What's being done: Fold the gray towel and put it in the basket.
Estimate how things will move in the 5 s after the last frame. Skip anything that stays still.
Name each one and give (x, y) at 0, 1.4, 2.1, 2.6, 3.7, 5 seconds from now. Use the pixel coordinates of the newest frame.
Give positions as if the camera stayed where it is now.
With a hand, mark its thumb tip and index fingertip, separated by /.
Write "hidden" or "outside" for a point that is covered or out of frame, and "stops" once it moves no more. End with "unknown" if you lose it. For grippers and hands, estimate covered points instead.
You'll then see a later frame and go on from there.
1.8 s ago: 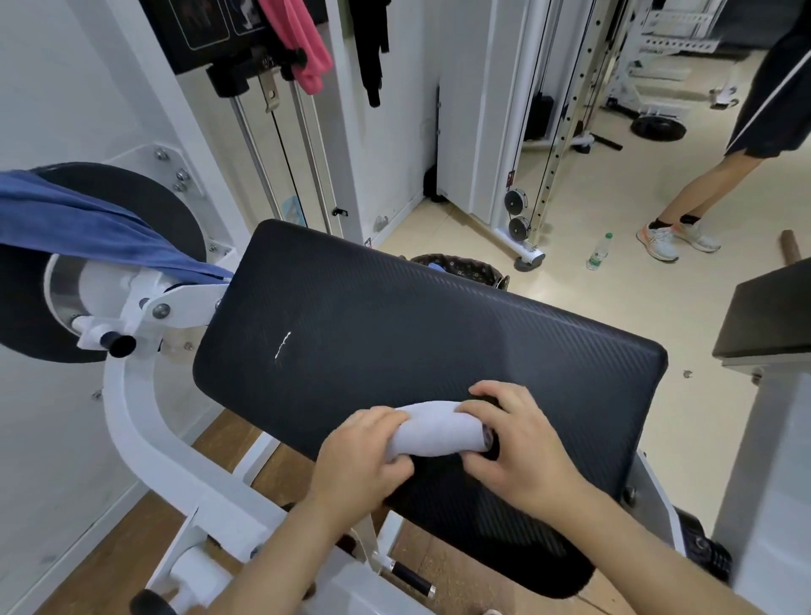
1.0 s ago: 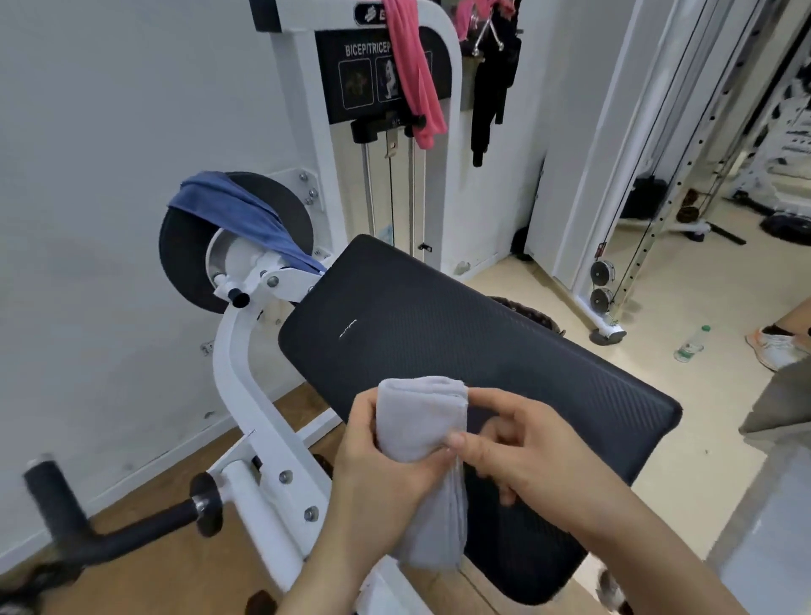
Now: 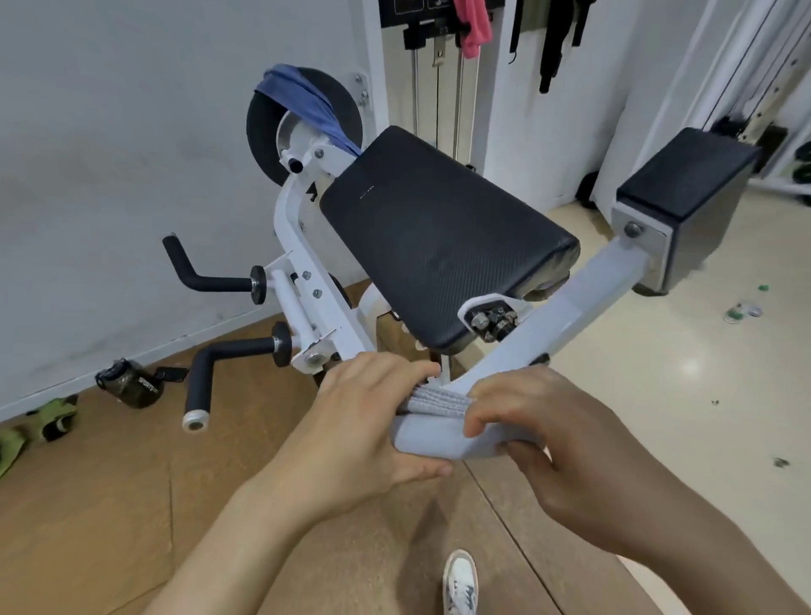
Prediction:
gray towel: (437, 406) outside (635, 177) (550, 205) (516, 236) (529, 216)
left hand: (460, 474)/(447, 367) (795, 235)/(803, 225) (615, 188)/(605, 181) (535, 218)/(527, 208) (503, 244)/(494, 228) (523, 154)/(529, 148)
right hand: (513, 448)/(469, 433) outside (638, 179)/(621, 175) (552, 198)/(546, 199) (513, 227)/(502, 224) (562, 139)/(553, 136)

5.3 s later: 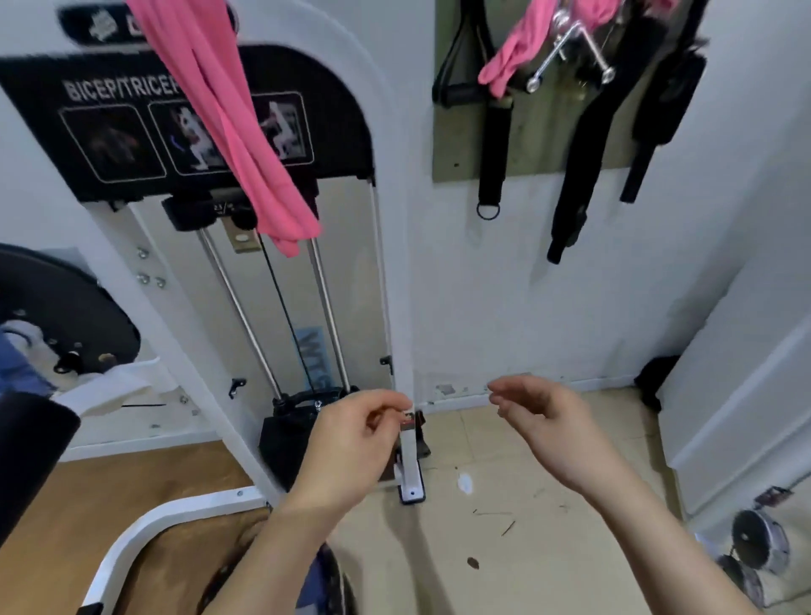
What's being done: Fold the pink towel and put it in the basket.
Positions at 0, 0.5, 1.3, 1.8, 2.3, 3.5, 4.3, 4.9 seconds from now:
pink towel: (532, 32) (532, 32) (536, 41) (489, 45) (469, 208) outside hidden hidden
left hand: (393, 411)/(417, 408) (588, 125)/(610, 120) (546, 0)/(534, 4) outside (518, 92)/(520, 79) unknown
right hand: (497, 402)/(485, 393) (692, 126)/(681, 69) outside outside (525, 96)/(522, 94) unknown

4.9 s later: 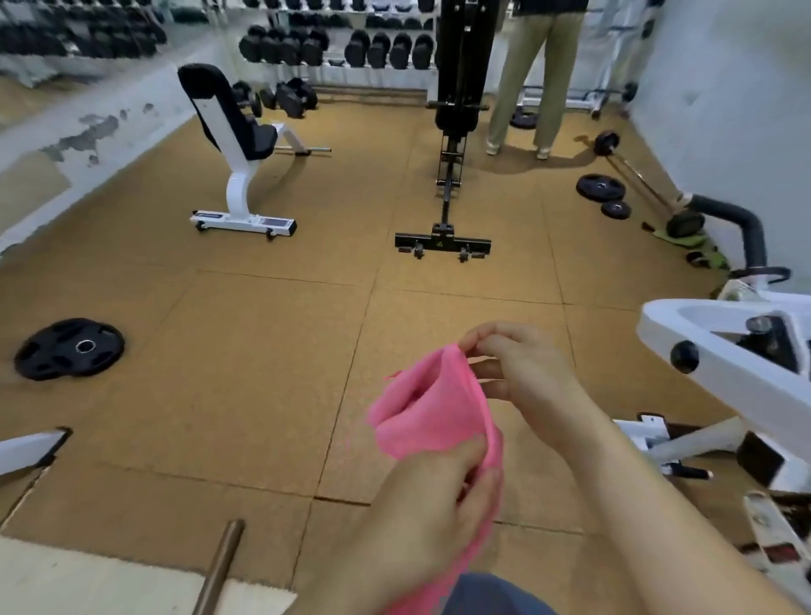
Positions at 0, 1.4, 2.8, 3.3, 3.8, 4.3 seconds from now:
pink towel: (437, 425) (687, 116) outside outside outside outside
left hand: (496, 467)/(480, 493) (705, 97)/(695, 115) outside outside outside outside
right hand: (479, 350)/(458, 353) (721, 107)/(717, 122) outside outside outside outside

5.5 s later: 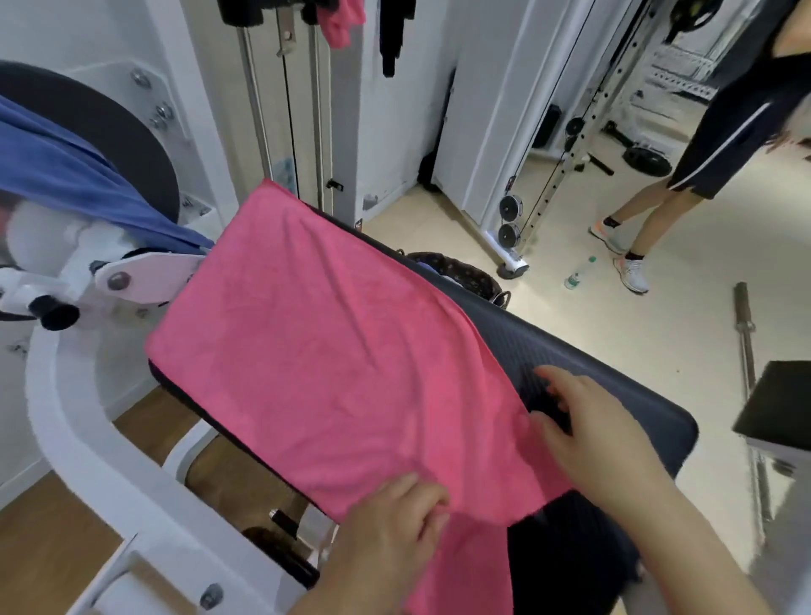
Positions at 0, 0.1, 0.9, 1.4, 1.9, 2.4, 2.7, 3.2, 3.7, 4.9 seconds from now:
pink towel: (361, 374) (368, 383) (420, 400) (446, 401) (441, 397) (429, 401) (435, 405) (441, 420) (406, 413) (298, 324)
left hand: (447, 524)/(442, 510) (492, 555)/(480, 542) (535, 521)/(526, 513) (583, 564)/(575, 552) (550, 590)/(558, 566) (485, 564)/(515, 534) (520, 578)/(535, 539) (521, 596)/(543, 591) (421, 569)/(427, 574) (148, 343)/(147, 339)
right hand: (531, 410)/(530, 364) (543, 426)/(549, 385) (578, 354)/(581, 358) (602, 351)/(593, 341) (620, 373)/(607, 368) (586, 530)/(550, 487) (619, 461)/(581, 454) (660, 413)/(656, 427) (593, 339)/(573, 356) (281, 186)/(275, 187)

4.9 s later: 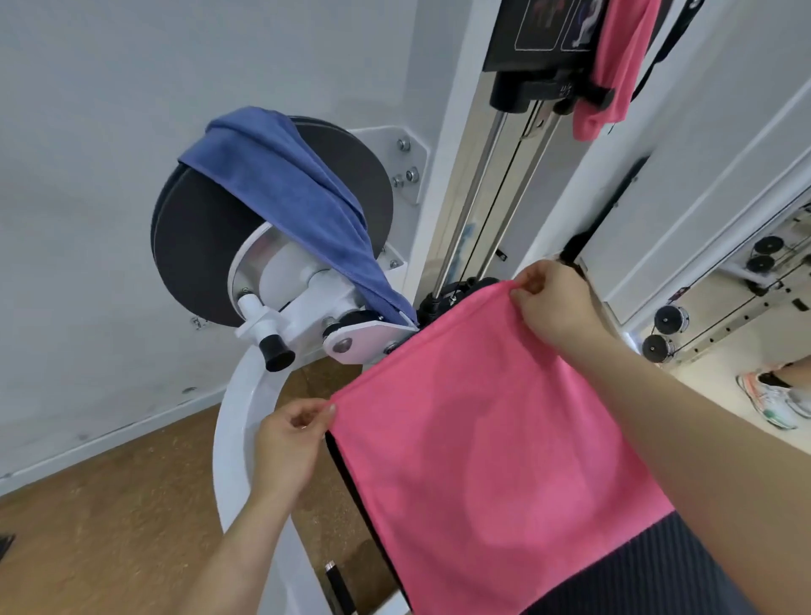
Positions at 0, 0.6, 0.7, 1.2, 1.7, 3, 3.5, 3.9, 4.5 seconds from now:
pink towel: (494, 450) (485, 444) (488, 445) (487, 488) outside (623, 601) (629, 577) (614, 568) (614, 579)
left hand: (334, 404)/(335, 401) (337, 405)/(333, 401) (334, 408)/(330, 405) (268, 409)/(282, 400) (374, 456)/(425, 459) (591, 354)/(596, 344) (429, 507)/(422, 491) (408, 497)/(396, 496) (400, 515)/(431, 512)
right hand: (519, 288)/(512, 287) (520, 291)/(505, 286) (523, 291)/(510, 279) (660, 350)/(650, 371) unknown

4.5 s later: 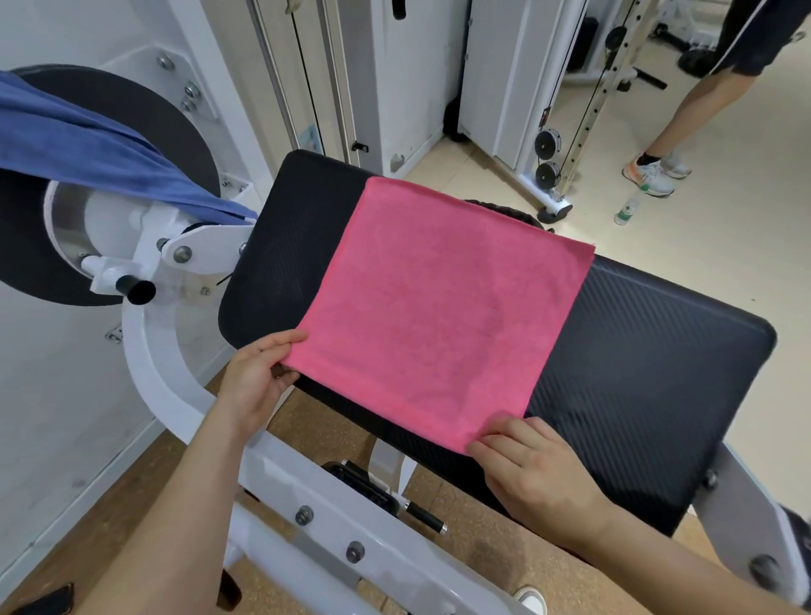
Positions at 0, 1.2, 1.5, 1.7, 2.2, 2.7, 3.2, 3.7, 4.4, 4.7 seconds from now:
pink towel: (441, 311) (422, 301) (427, 289) (427, 288) (433, 292) (418, 257) (414, 294) (418, 311) stops
left hand: (292, 352)/(309, 336) (287, 257)/(305, 256) (312, 231)/(313, 228) (315, 229)/(311, 222) (346, 242)/(348, 222) (304, 231)/(304, 221) (349, 419)/(363, 401) (393, 434)/(398, 429) (371, 376)/(355, 322) (375, 380)/(358, 313)
right hand: (487, 463)/(472, 447) (551, 272)/(539, 264) (553, 237)/(539, 235) (552, 239)/(543, 235) (533, 251)/(535, 239) (526, 212)/(525, 203) (526, 217)/(491, 221) (492, 209)/(499, 219) (437, 185)/(432, 194) (420, 187)/(410, 167)

